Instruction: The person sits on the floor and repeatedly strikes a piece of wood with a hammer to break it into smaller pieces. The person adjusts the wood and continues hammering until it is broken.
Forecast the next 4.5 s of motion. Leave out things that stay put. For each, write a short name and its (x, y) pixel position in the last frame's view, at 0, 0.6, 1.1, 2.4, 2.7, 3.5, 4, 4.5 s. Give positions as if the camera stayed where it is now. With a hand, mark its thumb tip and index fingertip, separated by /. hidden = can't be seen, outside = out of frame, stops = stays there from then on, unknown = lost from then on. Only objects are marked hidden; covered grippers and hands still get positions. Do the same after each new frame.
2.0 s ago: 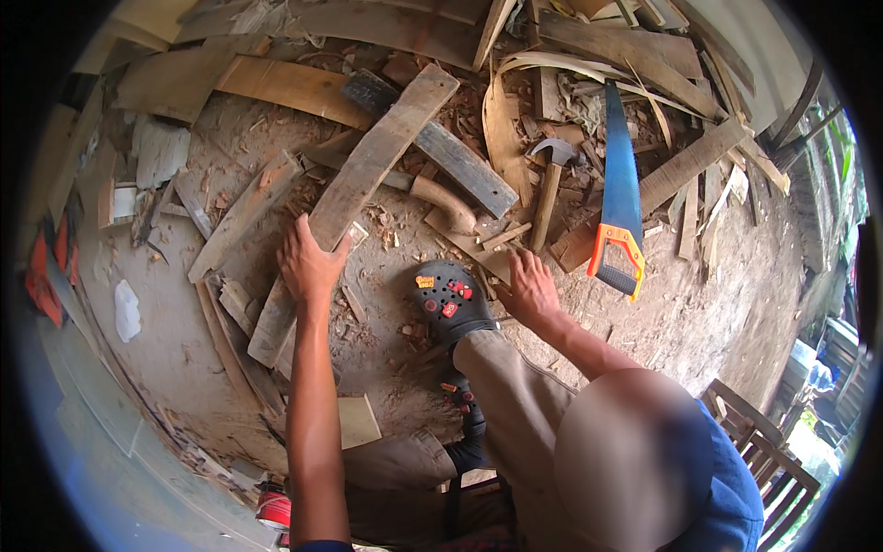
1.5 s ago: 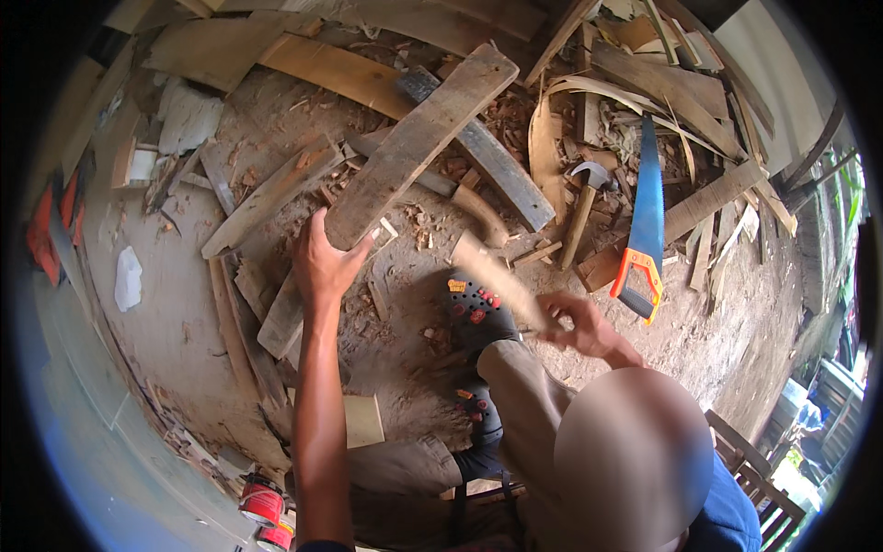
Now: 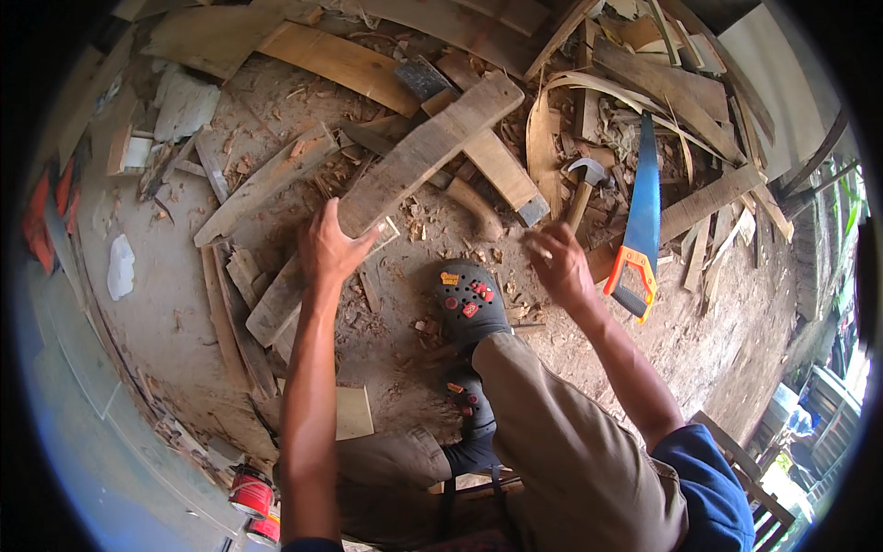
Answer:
long weathered wooden beam: (386, 186) (389, 189) (391, 186) (387, 166) (391, 184) (383, 200) (368, 213) (366, 214)
claw hammer: (579, 201) (579, 201) (579, 201) (579, 201) (579, 201) (585, 200) (627, 219) (418, 300)
small wooden stick: (537, 248) (488, 139) (488, 139) (488, 139) hidden hidden hidden hidden
small wood scrap: (527, 327) (527, 327) (528, 328) (490, 120) (502, 140) (509, 144) (509, 144) hidden
left hand: (374, 228)/(334, 200) (380, 228)/(343, 202) (379, 226)/(340, 198) (378, 220)/(329, 198) (382, 229)/(336, 201) (321, 216)/(314, 217) (316, 208)/(316, 224) (307, 199)/(311, 211)
right hand: (533, 249)/(530, 233) (536, 212)/(547, 191) (523, 332)/(523, 307) (497, 140)/(506, 128) (497, 144)/(504, 127) (573, 207)/(591, 199) (641, 205)/(624, 201) (440, 306)/(454, 315)

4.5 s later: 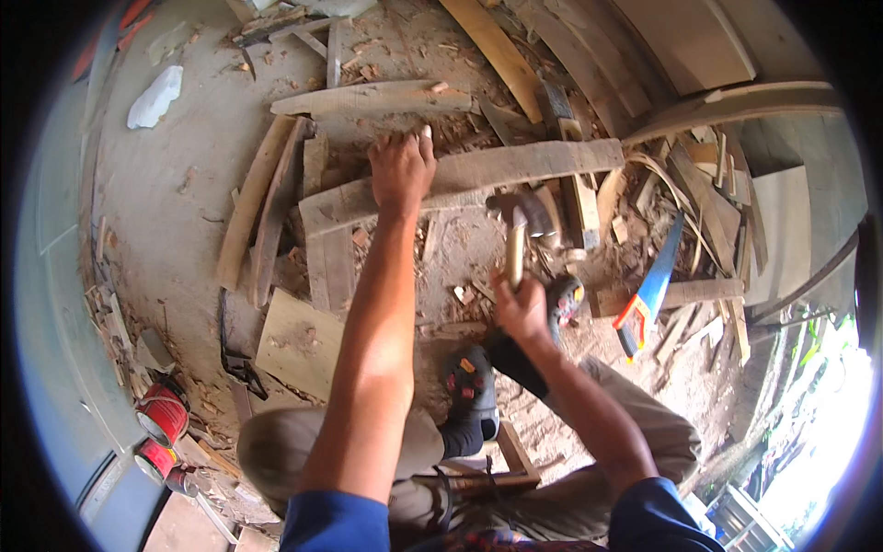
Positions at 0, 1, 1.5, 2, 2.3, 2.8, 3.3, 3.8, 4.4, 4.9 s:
long weathered wooden beam: (462, 172) (462, 172) (471, 172) (459, 165) (461, 93) (246, 125) (283, 330) (302, 237) (274, 237) (394, 251)
claw hammer: (516, 251) (549, 241) (506, 266) (551, 278) (602, 286) (659, 536) (534, 454) outside (546, 486) outside
left hand: (423, 131)/(409, 144) (423, 140)/(408, 146) (426, 128)/(413, 133) (459, 192)/(442, 143) (458, 143)/(426, 106) (355, 289)/(305, 172) (261, 307)/(181, 223) (326, 130)/(218, 67) (111, 224)/(210, 113) (185, 108)/(388, 90)
right hand: (494, 277)/(497, 292) (505, 271)/(510, 277) (475, 282)/(478, 295) (504, 292)/(499, 309) (520, 256)/(513, 275) (447, 287)/(498, 262) (445, 319)/(472, 304) (468, 414)/(473, 391) (512, 366)/(522, 347) (486, 416)/(492, 402)

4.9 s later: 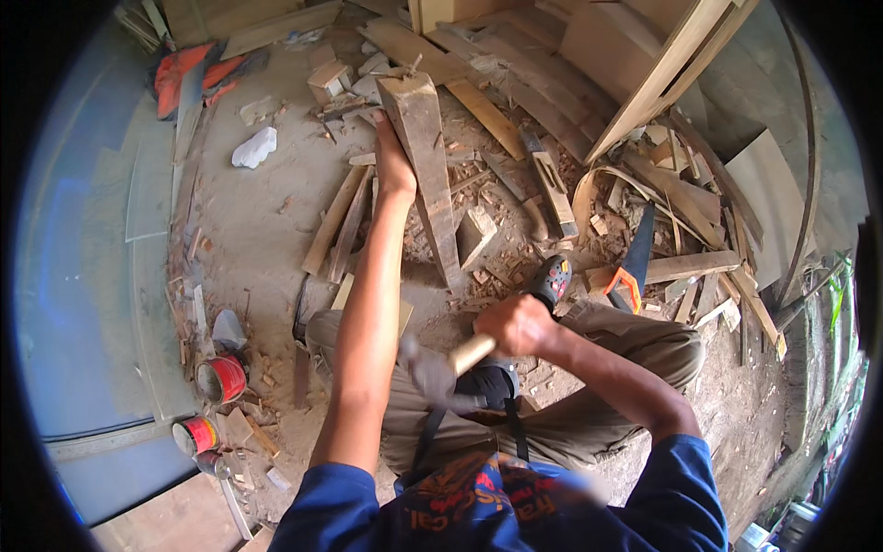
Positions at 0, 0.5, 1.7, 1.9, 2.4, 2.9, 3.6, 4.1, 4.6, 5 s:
long weathered wooden beam: (428, 172) (421, 181) (432, 241) (413, 231) (408, 271) (370, 275) (370, 232) (383, 215) (352, 217) (338, 232)
claw hammer: (466, 356) (592, 257) (509, 324) (499, 313) (491, 352) (526, 342) (491, 326) (435, 325) (438, 322) (469, 308)
left hand: (369, 116)/(423, 122) (356, 129)/(396, 126) (378, 215)/(402, 192) (341, 231)/(385, 191) (299, 265)/(351, 215) (237, 266)/(305, 221) (238, 200)/(281, 149) (263, 163)/(319, 128) (240, 174)/(283, 145) (228, 196)/(253, 186)
right hand: (496, 327)/(501, 317) (581, 277)/(590, 286) (488, 348)/(507, 363) (481, 343)/(495, 354) (475, 378)/(485, 386) (506, 353)/(513, 359) (471, 348)/(480, 360) (434, 345)/(440, 340) (432, 335)/(437, 333) (453, 322)/(459, 338)

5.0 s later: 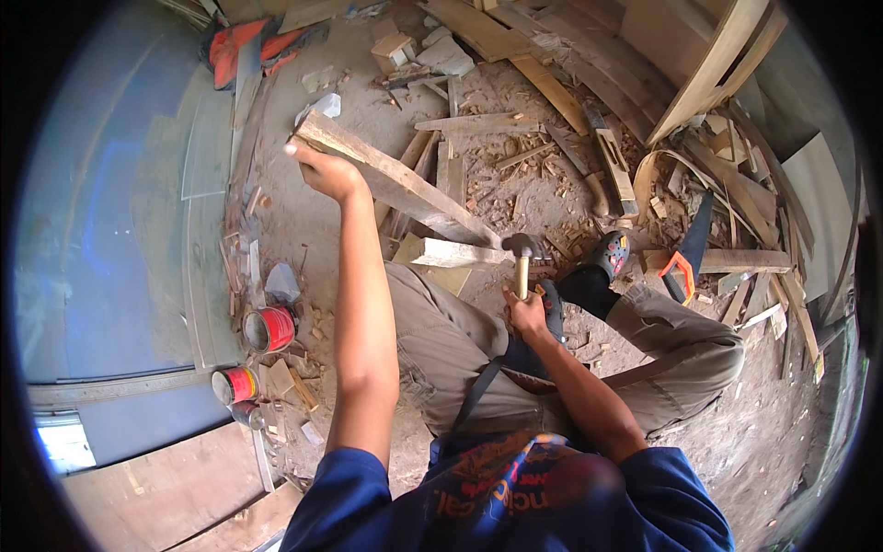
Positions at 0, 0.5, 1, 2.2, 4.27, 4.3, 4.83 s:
long weathered wooden beam: (397, 184) (419, 178) (473, 163) (383, 234) (513, 195) (511, 195) (513, 165)
claw hammer: (521, 273) (562, 260) (567, 259) (555, 267) (517, 289) stops
left hand: (290, 142)/(314, 138) (358, 117)/(337, 125) (455, 88)/(407, 84) (297, 251)/(308, 218) (404, 199)/(416, 198) (402, 200)/(413, 197) (404, 168)/(410, 162)
right hand: (505, 286)/(509, 303) (544, 267)/(545, 287) (547, 267)/(551, 279) (551, 276)/(557, 291) (569, 173)/(576, 200) (567, 174)/(574, 201) (509, 274)/(524, 280)

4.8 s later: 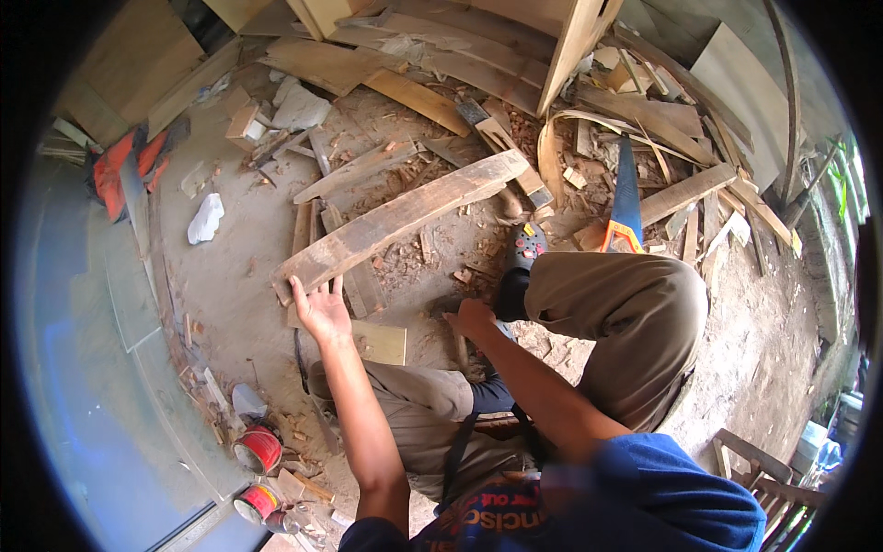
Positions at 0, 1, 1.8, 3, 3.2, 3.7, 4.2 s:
long weathered wooden beam: (400, 218) (289, 170) (465, 178) (449, 211) (448, 209) (459, 207) (448, 193)
left hand: (290, 281)/(297, 262) (190, 121)/(248, 87) (358, 305)/(354, 305) (401, 255)/(371, 232) (395, 247)/(363, 229) (345, 298)/(325, 296) (332, 291)/(323, 298)
right hand: (447, 316)/(465, 314) (359, 238)/(402, 175) (500, 132)/(521, 136) (497, 181)/(515, 183) (458, 203)/(468, 175) (464, 224)/(451, 188) (457, 209)/(449, 170)

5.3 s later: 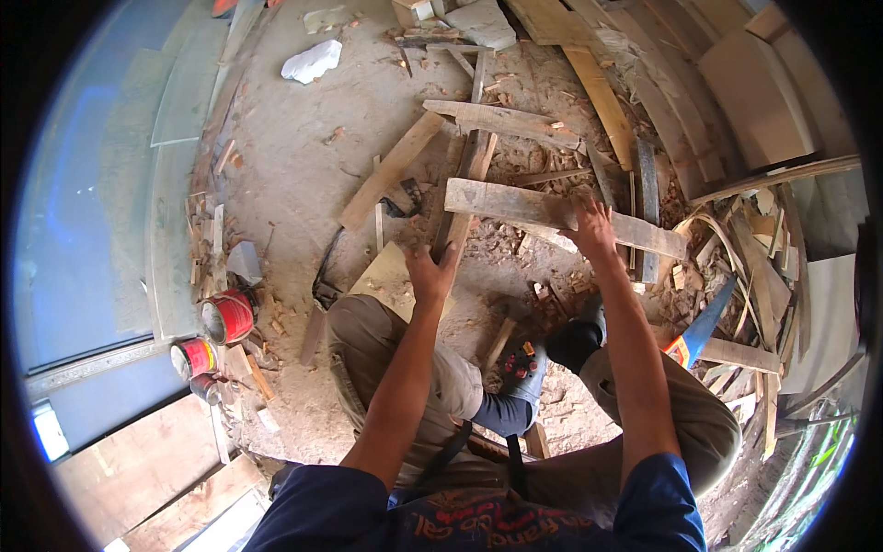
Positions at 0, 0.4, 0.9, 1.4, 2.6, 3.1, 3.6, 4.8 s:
long weathered wooden beam: (566, 214) (570, 214) (571, 216) (571, 216) (601, 217) (607, 206) (583, 203) (583, 204)
claw hammer: (499, 339) (499, 339) (499, 339) (499, 339) (499, 339) (499, 339) (499, 339) (552, 300)
light brown wooden plank: (390, 168) (390, 168) (405, 166) (382, 121) (669, 325) (648, 232) (661, 234) (661, 234)
left hand: (453, 246)/(426, 243) (450, 232)/(425, 222) (400, 199)/(367, 180) (374, 175)/(343, 164) (596, 233)/(584, 202) (601, 218)/(587, 188) (531, 167)/(520, 148) (497, 170)/(484, 172)
right hand: (563, 233)/(573, 194) (567, 232)/(584, 187) (574, 268)/(595, 234) (591, 290)/(594, 266) (638, 346)/(669, 346) (638, 246)/(668, 238) (640, 280)/(653, 266) (528, 299)/(517, 314)

